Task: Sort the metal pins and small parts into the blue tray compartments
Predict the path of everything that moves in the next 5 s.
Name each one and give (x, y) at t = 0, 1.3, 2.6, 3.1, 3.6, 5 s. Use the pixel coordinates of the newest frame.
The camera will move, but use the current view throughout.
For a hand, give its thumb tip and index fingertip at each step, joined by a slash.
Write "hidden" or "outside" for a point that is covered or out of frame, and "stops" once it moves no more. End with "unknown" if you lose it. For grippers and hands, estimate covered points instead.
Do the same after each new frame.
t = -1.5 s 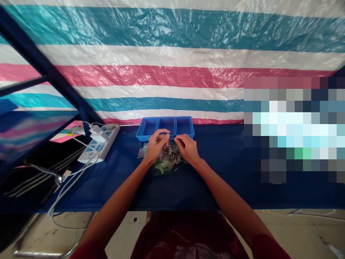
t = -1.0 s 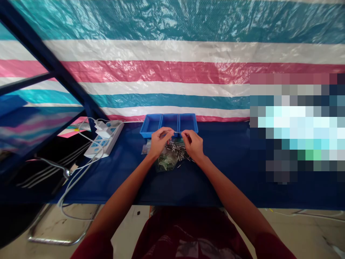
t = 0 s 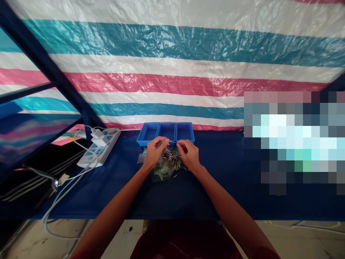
thin metal pin: (173, 142) (174, 143) (174, 142) (174, 142) (151, 125) (151, 134)
left hand: (169, 140)/(168, 143) (170, 141)/(169, 142) (170, 142)/(170, 141) (172, 142)/(170, 142) (151, 125)/(150, 128) (167, 141)/(167, 146)
right hand: (178, 145)/(176, 144) (179, 144)/(176, 145) (179, 145)/(177, 145) (180, 144)/(177, 144) (185, 141)/(180, 139) (176, 156)/(174, 157)

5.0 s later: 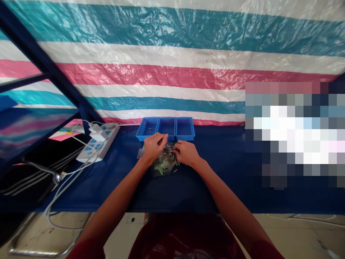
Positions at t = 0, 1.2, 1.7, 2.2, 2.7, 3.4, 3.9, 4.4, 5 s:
thin metal pin: hidden hidden (170, 152) (171, 150) (175, 140) stops
right hand: (175, 151)/(174, 152) (175, 147)/(176, 148) (170, 154)/(173, 152) (172, 151)/(174, 152) (177, 139)/(177, 143) (179, 137)/(177, 140) (179, 138)/(177, 136) (179, 138)/(177, 138) (178, 138)/(177, 143)

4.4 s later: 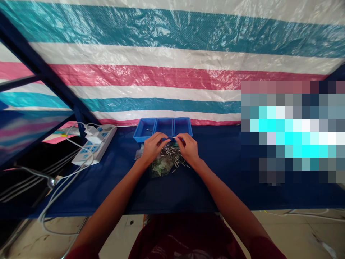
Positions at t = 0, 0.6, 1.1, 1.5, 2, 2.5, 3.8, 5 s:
left hand: (170, 140)/(167, 139) (169, 140)/(168, 139) (159, 132)/(157, 133) (159, 132)/(158, 132) (166, 136)/(168, 130) (168, 137)/(167, 132) (167, 136)/(168, 135) (166, 136)/(166, 140)

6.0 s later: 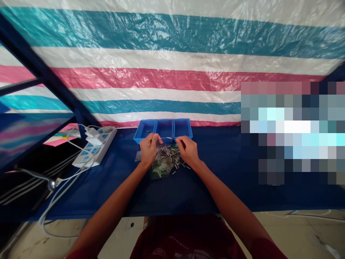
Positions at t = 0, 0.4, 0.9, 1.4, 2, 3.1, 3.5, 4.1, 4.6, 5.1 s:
left hand: (157, 134)/(161, 141) (155, 133)/(158, 143) (163, 135)/(164, 133) (166, 136)/(166, 136) (169, 141)/(170, 139) (169, 140)/(168, 138) (163, 135)/(160, 135) (172, 143)/(172, 134) (171, 140)/(170, 132) (166, 135)/(167, 136)

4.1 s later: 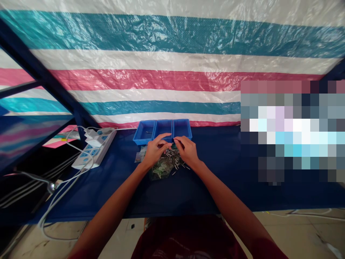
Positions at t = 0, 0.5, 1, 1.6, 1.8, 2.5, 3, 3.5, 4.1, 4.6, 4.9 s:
thin metal pin: (172, 140) (170, 144) (170, 140) (172, 139) (172, 140) (171, 140) (170, 141) (169, 139) (148, 128) (146, 132) (144, 134)
left hand: (172, 144)/(171, 135) (170, 141)/(169, 133) (165, 136)/(167, 137) (169, 139)/(168, 143) (169, 139)/(168, 143) (167, 137)/(167, 144) (166, 137)/(166, 144) (164, 135)/(164, 142) (145, 129)/(145, 131) (160, 137)/(162, 135) (168, 145)/(169, 145)
right hand: (175, 141)/(172, 140) (173, 144)/(170, 145) (177, 140)/(174, 141) (178, 140)/(174, 140) (177, 140)/(174, 140) (177, 140)/(174, 141) (175, 141)/(173, 142) (176, 141)/(173, 141) (176, 141)/(173, 142) (176, 141)/(174, 143) (177, 144)/(175, 146)

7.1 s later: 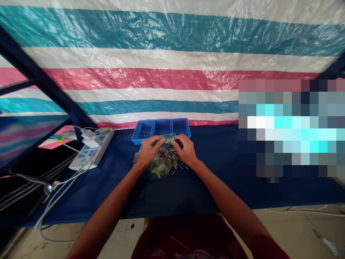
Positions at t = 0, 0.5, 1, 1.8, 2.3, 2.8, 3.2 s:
left hand: (165, 139)/(164, 144) (169, 143)/(166, 140) (165, 139)/(167, 137) (167, 141)/(165, 142) (167, 142)/(162, 145) (168, 143)/(165, 143) (166, 141)/(161, 129)
right hand: (172, 141)/(172, 141) (176, 140)/(172, 137) (176, 141)/(171, 138) (172, 141)/(172, 144) (170, 145)/(170, 145) (173, 141)/(172, 144) (179, 139)/(174, 128)

